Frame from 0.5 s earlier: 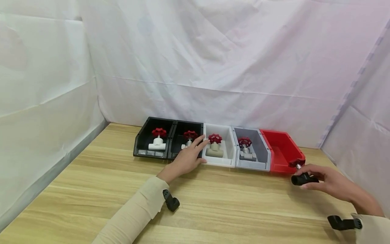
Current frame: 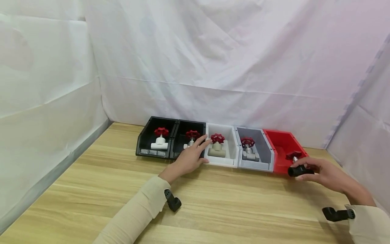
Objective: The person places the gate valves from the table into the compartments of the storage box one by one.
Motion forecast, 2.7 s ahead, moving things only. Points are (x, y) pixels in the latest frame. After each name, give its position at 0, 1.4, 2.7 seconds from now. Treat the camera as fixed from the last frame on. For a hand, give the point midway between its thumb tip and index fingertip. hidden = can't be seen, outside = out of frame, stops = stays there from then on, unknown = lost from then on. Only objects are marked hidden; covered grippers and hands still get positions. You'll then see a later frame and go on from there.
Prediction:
black gate valve with red handwheel: (297, 168) (286, 151) (283, 154)
right hand: (297, 175) (283, 157) (277, 161)

